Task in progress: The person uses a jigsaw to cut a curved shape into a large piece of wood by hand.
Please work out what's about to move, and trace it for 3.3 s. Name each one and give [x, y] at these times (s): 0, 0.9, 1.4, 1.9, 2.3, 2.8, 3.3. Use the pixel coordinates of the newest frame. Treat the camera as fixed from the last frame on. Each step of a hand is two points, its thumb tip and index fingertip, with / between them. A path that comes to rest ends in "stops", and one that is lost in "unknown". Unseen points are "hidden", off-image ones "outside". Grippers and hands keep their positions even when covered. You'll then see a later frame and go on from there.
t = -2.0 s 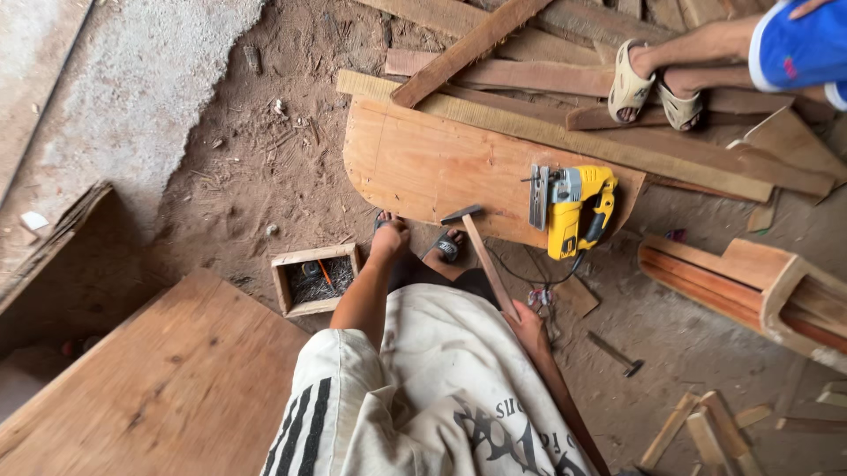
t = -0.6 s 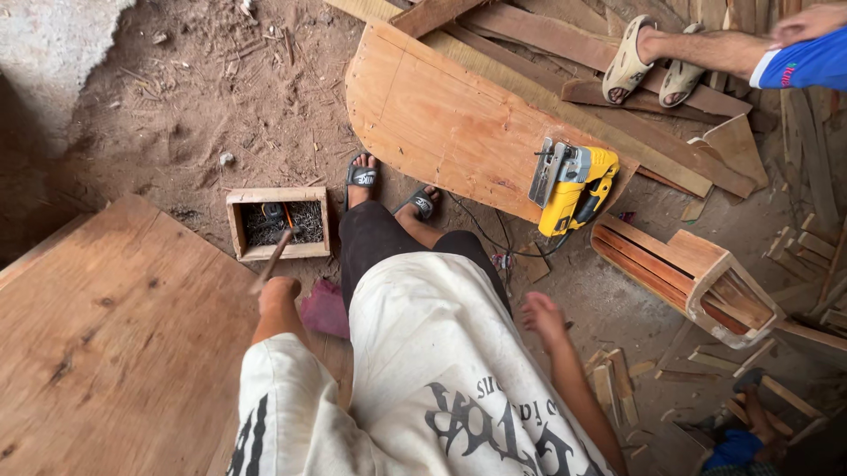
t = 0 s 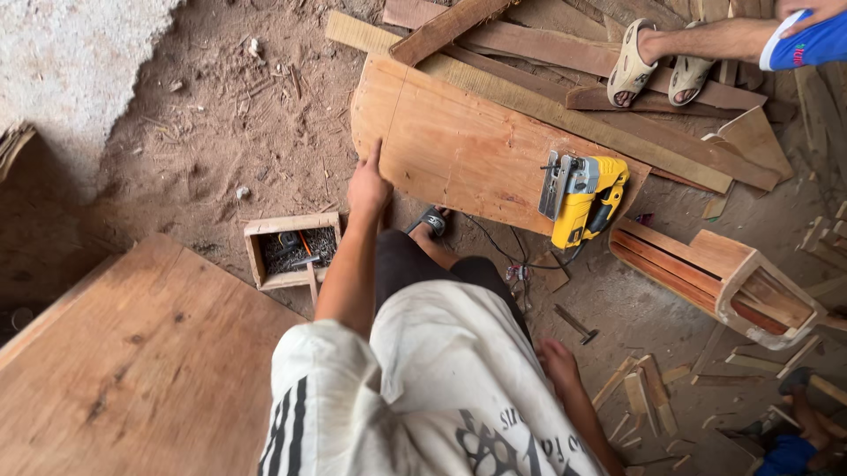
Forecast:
left hand: [383, 175]/[378, 135] [402, 126]/[404, 78] [405, 127]/[404, 77] [394, 187]/[383, 140] [427, 207]/[421, 167] [361, 213]/[354, 208] [423, 256]/[420, 257]
right hand: [539, 335]/[532, 332] [531, 365]/[522, 364] [528, 357]/[518, 354] [536, 346]/[530, 341] [534, 340]/[526, 336] [595, 290]/[592, 285] [598, 195]/[626, 185]

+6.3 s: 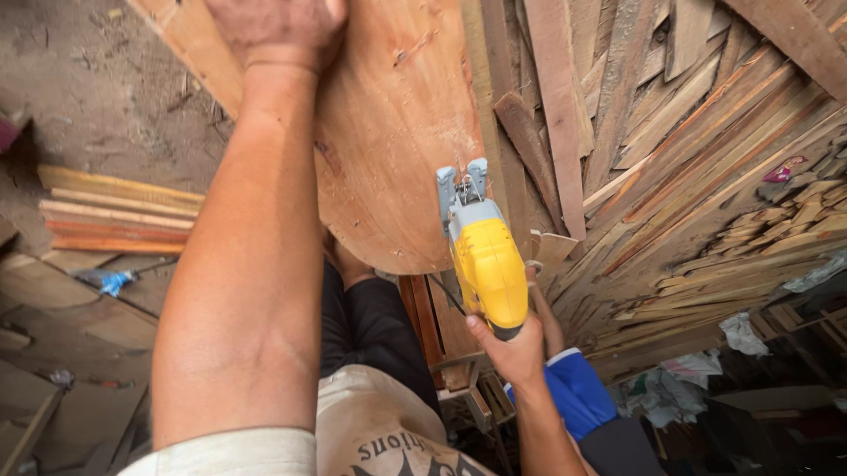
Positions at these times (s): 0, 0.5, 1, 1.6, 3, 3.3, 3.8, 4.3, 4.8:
yellow and grey jigsaw: [484, 258] [480, 252] [483, 259] [479, 251] [476, 238] [478, 239] [477, 231] [476, 225] [471, 216]
right hand: [472, 318]/[479, 302] [476, 306]/[481, 300] [483, 303]/[487, 299] [479, 300]/[484, 294] [480, 291]/[484, 288] [479, 290]/[482, 286] [482, 287]/[486, 282] [488, 281]/[492, 272] [486, 274]/[491, 264]

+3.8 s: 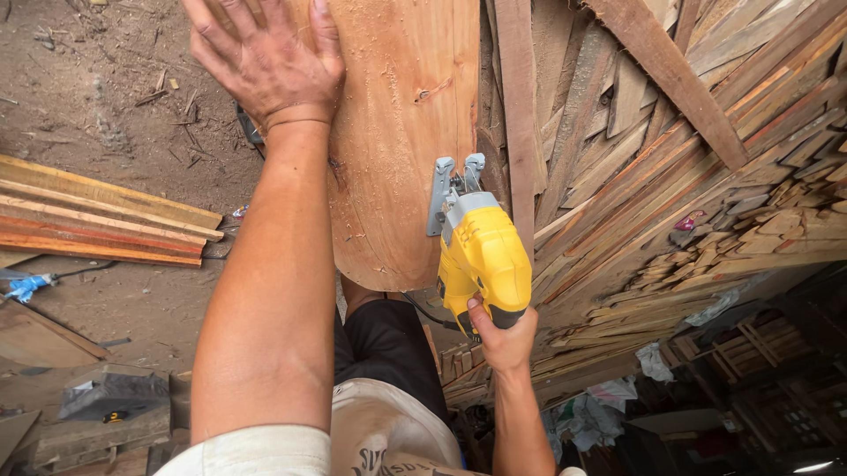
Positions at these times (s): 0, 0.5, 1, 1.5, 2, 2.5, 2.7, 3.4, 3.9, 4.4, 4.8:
yellow and grey jigsaw: [483, 251] [486, 245] [488, 237] [489, 230] [492, 224] [495, 215] [495, 213] [497, 202] [497, 189] [498, 182] [499, 175]
right hand: [474, 302]/[477, 299] [479, 297]/[484, 289] [481, 290]/[485, 281] [483, 285]/[486, 279] [487, 280]/[491, 274] [490, 273]/[496, 263] [490, 271]/[496, 261] [492, 262]/[497, 249] [493, 251]/[496, 241] [493, 245]/[496, 234] [492, 240]/[497, 229]

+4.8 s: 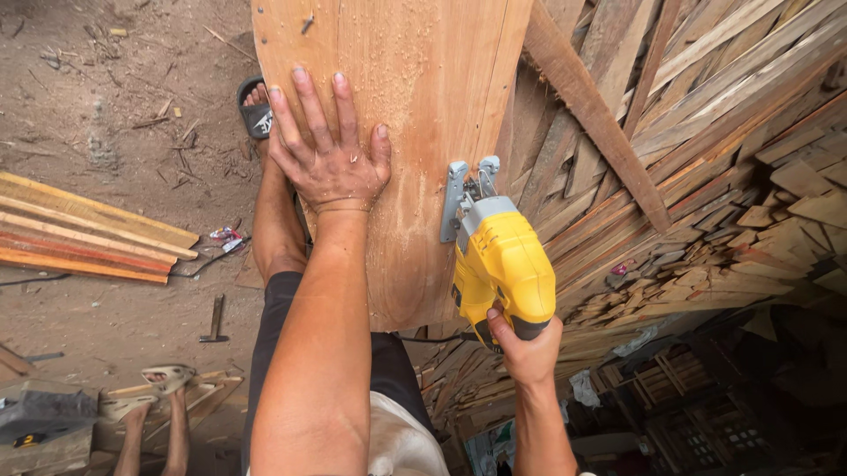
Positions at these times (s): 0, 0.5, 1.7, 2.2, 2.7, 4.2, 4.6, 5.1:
yellow and grey jigsaw: [502, 260] [505, 250] [500, 246] [505, 240] [505, 236] [515, 209] [518, 208] [520, 199]
left hand: [374, 123]/[338, 75] [374, 122]/[340, 75] [376, 123]/[336, 78] [351, 17]/outside [350, 2]/outside stops
right hand: [493, 313]/[497, 304] [496, 304]/[501, 293] [491, 301]/[496, 290] [493, 298]/[496, 293] [495, 292]/[500, 279] [505, 269]/[510, 260] [509, 269]/[515, 261] [510, 263]/[516, 253]

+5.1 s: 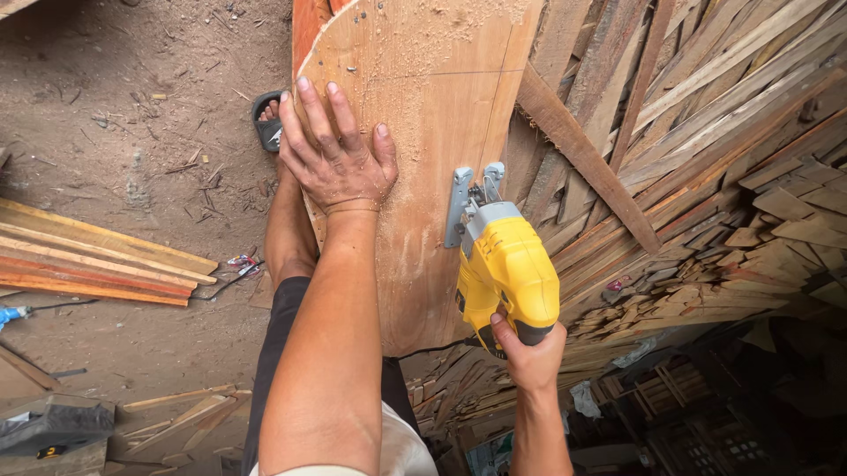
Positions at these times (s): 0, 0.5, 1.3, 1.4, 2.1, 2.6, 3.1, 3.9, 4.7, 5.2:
yellow and grey jigsaw: [504, 266] [507, 257] [507, 268] [509, 268] [508, 255] [512, 248] [517, 236] [526, 215] [531, 202] [535, 189]
right hand: [496, 319]/[500, 311] [499, 311]/[505, 302] [501, 319]/[506, 309] [501, 317]/[505, 306] [499, 308]/[503, 300] [502, 303]/[507, 289] [508, 291]/[514, 281] [516, 274]/[523, 261] [521, 262]/[529, 248] [526, 252]/[534, 233]

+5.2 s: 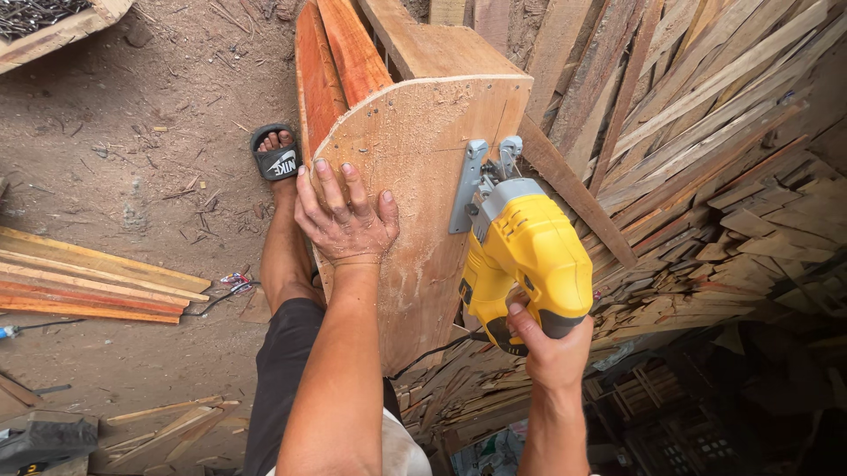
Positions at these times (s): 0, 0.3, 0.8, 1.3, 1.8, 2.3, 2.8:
right hand: [514, 310]/[521, 293] [515, 307]/[525, 286] [518, 304]/[530, 279] [515, 314]/[521, 297] [519, 306]/[530, 282] [520, 303]/[531, 278] [522, 301]/[535, 271]

